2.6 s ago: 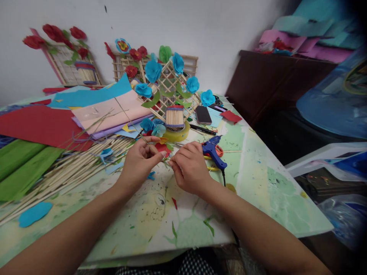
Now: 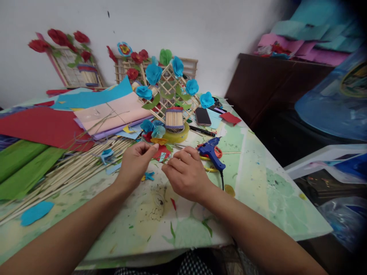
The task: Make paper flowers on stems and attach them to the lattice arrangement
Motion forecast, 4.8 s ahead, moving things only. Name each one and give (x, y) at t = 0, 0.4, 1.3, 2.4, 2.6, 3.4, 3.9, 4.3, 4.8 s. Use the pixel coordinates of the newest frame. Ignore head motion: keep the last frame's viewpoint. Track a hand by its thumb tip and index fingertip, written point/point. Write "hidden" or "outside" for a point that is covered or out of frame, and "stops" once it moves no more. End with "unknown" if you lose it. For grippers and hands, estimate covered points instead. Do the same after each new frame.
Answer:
thin stick flower stem: (138, 139) (140, 136) (136, 139) (138, 141) (136, 142) (131, 132) (131, 134) (96, 107) (88, 103)
left hand: (159, 146)/(153, 157) (160, 145)/(157, 156) (163, 149)/(160, 151) (165, 149)/(164, 150) (160, 144)/(160, 145) (158, 143)/(157, 146) (164, 146)/(165, 152) (109, 114)/(114, 115) (102, 113)/(107, 114)
right hand: (166, 167)/(166, 172) (169, 159)/(172, 163) (169, 158)/(172, 163) (173, 155)/(174, 164) (173, 156)/(171, 163) (169, 160)/(167, 166) (170, 159)/(167, 162) (173, 154)/(171, 155) (143, 163)/(142, 166)

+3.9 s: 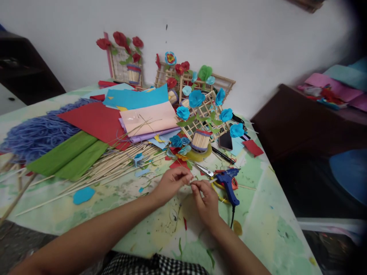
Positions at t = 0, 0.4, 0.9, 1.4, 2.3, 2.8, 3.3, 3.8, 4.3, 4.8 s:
thin stick flower stem: (166, 153) (149, 130) (144, 125) (169, 156) (167, 134) (166, 133) (166, 130) (179, 151) (181, 153) (180, 149)
short green crepe paper strip: hidden hidden hidden (185, 177) (170, 178) (169, 179) (168, 171) (176, 176) (167, 196) hidden
left hand: (194, 176)/(192, 180) (157, 138)/(159, 138) (151, 134)/(154, 135) (181, 162)/(184, 164) (173, 152)/(173, 150) (168, 149)/(164, 138) (168, 149)/(164, 139) (180, 162)/(177, 152) (181, 164)/(179, 154) (178, 161)/(177, 153)
right hand: (193, 185)/(189, 186) (197, 182)/(195, 183) (165, 175)/(164, 177) (187, 165)/(187, 170) (170, 191)/(171, 196) (173, 199)/(172, 211) (188, 190)/(184, 200) (178, 181)/(178, 180) (169, 206)/(167, 208) (185, 202)/(182, 208)

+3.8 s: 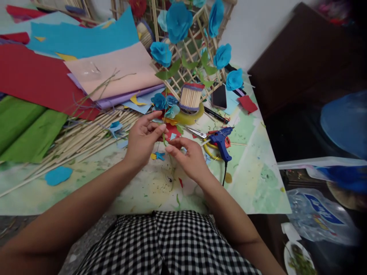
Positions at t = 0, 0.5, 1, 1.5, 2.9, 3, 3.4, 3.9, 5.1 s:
thin stick flower stem: (164, 112) (167, 113) (165, 108) (152, 121) (143, 113) (142, 112) (141, 114) (153, 129) (154, 129)
narrow green crepe paper strip: hidden hidden (189, 150) (183, 140) (167, 144) (170, 147) (179, 148) (180, 153) (188, 159)
short green crepe paper strip: (165, 141) (159, 162) hidden hidden hidden hidden hidden hidden hidden
left hand: (167, 125)/(162, 112) (169, 127)/(165, 115) (165, 124)/(162, 114) (175, 132)/(172, 133) (160, 117)/(157, 119) (157, 115)/(153, 115) (154, 113)/(151, 114) (176, 134)/(174, 135) (175, 131)/(170, 132)
right hand: (167, 146)/(168, 145) (163, 171)/(161, 173) (179, 165)/(177, 170) (178, 140)/(180, 143) (172, 154)/(173, 155) (174, 156)/(175, 156) (184, 144)/(183, 136) (179, 131)/(178, 135) (216, 142)/(225, 138)

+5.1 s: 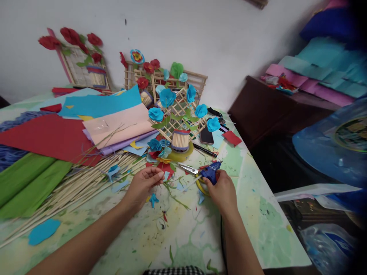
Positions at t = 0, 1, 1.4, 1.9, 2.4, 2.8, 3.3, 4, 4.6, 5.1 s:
blue hot glue gun: (210, 173) (180, 193) (177, 194) (179, 191) (179, 191) (179, 191) (178, 192) (180, 192) (185, 187) (210, 171)
thin stick flower stem: (147, 172) (149, 172) (149, 173) (149, 172) (149, 172) (149, 172) (148, 172) (149, 172) (148, 171) (142, 132)
left hand: (166, 172)/(162, 173) (165, 172)/(162, 173) (165, 173)/(162, 172) (165, 173)/(163, 173) (165, 173)/(164, 173) (165, 174)/(164, 173) (164, 173)/(163, 172) (165, 173)/(164, 172) (163, 171)/(162, 172) (145, 159)/(142, 158)
right hand: (206, 177)/(215, 173) (184, 209)/(181, 187) (182, 208)/(178, 187) (183, 204)/(180, 184) (184, 204)/(181, 182) (184, 203)/(181, 183) (182, 203)/(179, 184) (184, 203)/(181, 182) (189, 199)/(187, 179) (207, 175)/(214, 168)

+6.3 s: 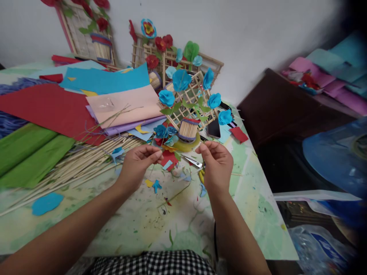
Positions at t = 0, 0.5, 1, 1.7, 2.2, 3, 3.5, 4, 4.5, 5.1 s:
thin stick flower stem: (150, 154) (157, 158) (157, 157) (157, 158) (159, 159) (157, 159) (171, 138) (180, 132) (179, 132) (177, 130)
narrow green crepe paper strip: (188, 156) (178, 167) (178, 166) (178, 167) (178, 167) (177, 169) (196, 152) (207, 142) (201, 141) (197, 141)
left hand: (162, 153)/(160, 152) (170, 161)/(169, 161) (171, 162)/(170, 162) (172, 163)/(170, 162) (174, 165)/(172, 165) (172, 163)/(170, 164) (188, 142)/(190, 140) (196, 137)/(191, 140) (191, 137)/(186, 139) (186, 134)/(179, 137)
right hand: (201, 144)/(201, 145) (173, 156)/(171, 157) (174, 156)/(172, 155) (176, 157)/(174, 156) (173, 154)/(174, 161) (177, 157)/(171, 158) (181, 151)/(177, 158) (192, 145)/(186, 149) (190, 146)/(185, 152) (188, 147)/(185, 151)

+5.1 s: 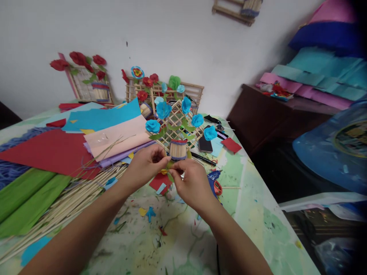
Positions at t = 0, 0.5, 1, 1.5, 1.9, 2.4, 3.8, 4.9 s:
thin stick flower stem: (161, 155) (158, 154) (157, 149) (158, 151) (159, 150) (158, 151) (165, 169) (172, 180)
narrow green crepe paper strip: (170, 167) (167, 169) (166, 170) (164, 170) (164, 171) (164, 171) (162, 168) (170, 166)
left hand: (169, 157)/(163, 161) (167, 156)/(160, 160) (169, 156)/(163, 149) (169, 158)/(165, 150) (171, 157)/(165, 150) (173, 158)/(167, 148) (169, 157)/(164, 164) (173, 157)/(168, 163)
right hand: (172, 170)/(170, 174) (171, 172)/(169, 176) (169, 174)/(168, 179) (169, 175)/(167, 179) (166, 176)/(165, 180) (167, 177)/(165, 181) (197, 150)/(199, 148) (175, 163)/(172, 162)

